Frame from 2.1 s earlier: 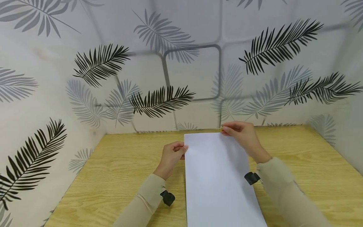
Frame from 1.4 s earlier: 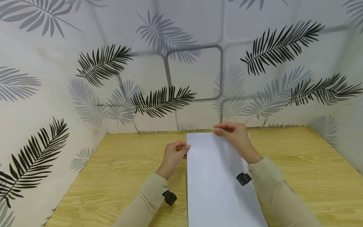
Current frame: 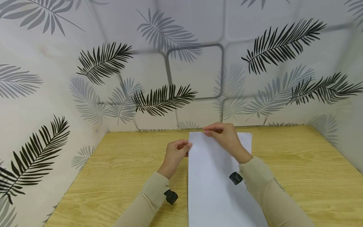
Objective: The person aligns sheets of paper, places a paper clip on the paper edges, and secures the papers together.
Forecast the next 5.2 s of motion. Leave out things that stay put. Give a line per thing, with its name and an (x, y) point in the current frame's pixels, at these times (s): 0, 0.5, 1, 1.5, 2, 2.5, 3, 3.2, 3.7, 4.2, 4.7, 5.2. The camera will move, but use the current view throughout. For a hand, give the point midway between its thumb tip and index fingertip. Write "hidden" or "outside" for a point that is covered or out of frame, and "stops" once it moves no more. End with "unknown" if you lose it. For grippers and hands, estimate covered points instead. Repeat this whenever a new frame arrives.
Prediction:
stack of white paper sheets: (222, 180) (222, 180) (223, 180) (223, 180) (223, 180) (224, 180) (222, 180) (221, 180) (220, 180) (220, 177) (217, 176) (220, 172)
small yellow paper clip: (201, 131) (201, 131) (201, 131) (200, 132) (199, 133) (198, 134) (195, 136) (193, 135) (193, 135) (190, 134) (186, 132) (190, 128)
left hand: (193, 141) (193, 142) (195, 141) (194, 141) (195, 142) (195, 142) (192, 142) (191, 142) (190, 142) (188, 140) (185, 140) (186, 146)
right hand: (203, 130) (203, 129) (202, 129) (201, 131) (199, 132) (198, 133) (207, 127) (222, 121) (244, 132) (240, 158) (240, 164) (243, 162)

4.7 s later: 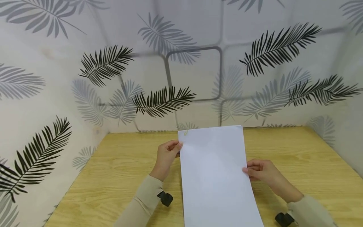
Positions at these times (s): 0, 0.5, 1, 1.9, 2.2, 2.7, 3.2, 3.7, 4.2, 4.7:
stack of white paper sheets: (216, 177) (218, 172) (217, 168) (213, 166) (212, 165) (212, 166) (211, 169) stops
small yellow paper clip: (185, 133) (190, 129) (190, 126) (187, 126) (187, 127) (188, 130) (189, 137) stops
left hand: (184, 141) (185, 147) (187, 156) (185, 156) (185, 154) (186, 154) (188, 155) (192, 162) stops
right hand: (238, 165) (241, 163) (241, 159) (233, 158) (233, 156) (232, 155) (232, 157) stops

